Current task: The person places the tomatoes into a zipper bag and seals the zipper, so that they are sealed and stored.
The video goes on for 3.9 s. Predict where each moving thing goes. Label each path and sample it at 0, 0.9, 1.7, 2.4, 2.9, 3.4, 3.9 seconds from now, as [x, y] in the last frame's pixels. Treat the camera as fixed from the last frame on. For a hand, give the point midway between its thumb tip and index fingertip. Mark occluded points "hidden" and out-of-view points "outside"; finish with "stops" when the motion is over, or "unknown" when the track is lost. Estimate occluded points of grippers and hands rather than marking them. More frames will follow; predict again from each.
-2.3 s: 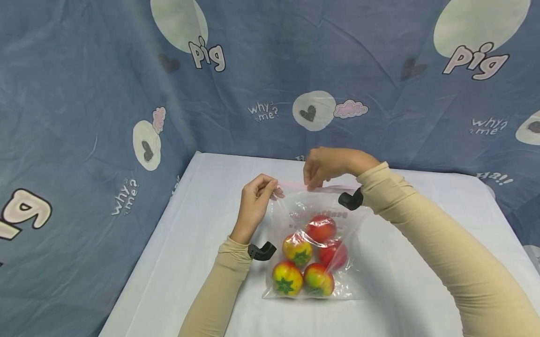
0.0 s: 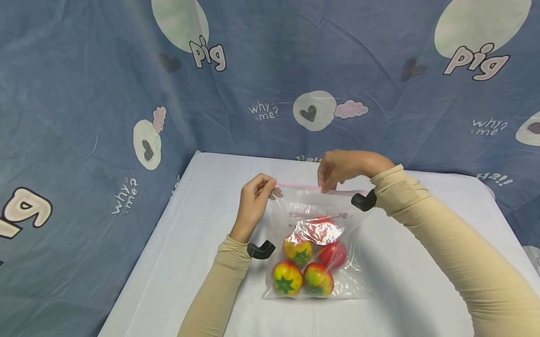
right hand: [314, 191] [321, 191] [327, 192] [331, 192] [334, 193] [338, 193] [343, 194]

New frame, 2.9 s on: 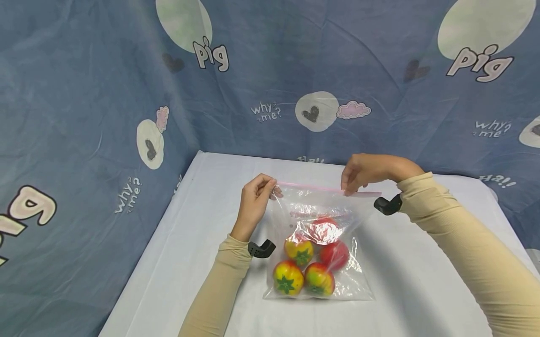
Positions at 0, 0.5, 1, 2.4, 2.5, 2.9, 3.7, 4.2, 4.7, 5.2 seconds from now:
left hand: [270, 182] [269, 182] [269, 182] [268, 182] [268, 182] [267, 182] [268, 187] [265, 192] [268, 198] [267, 200]
right hand: [336, 193] [339, 194] [345, 194] [360, 197] [361, 197] [362, 199] [355, 204] [349, 203] [346, 203] [343, 204]

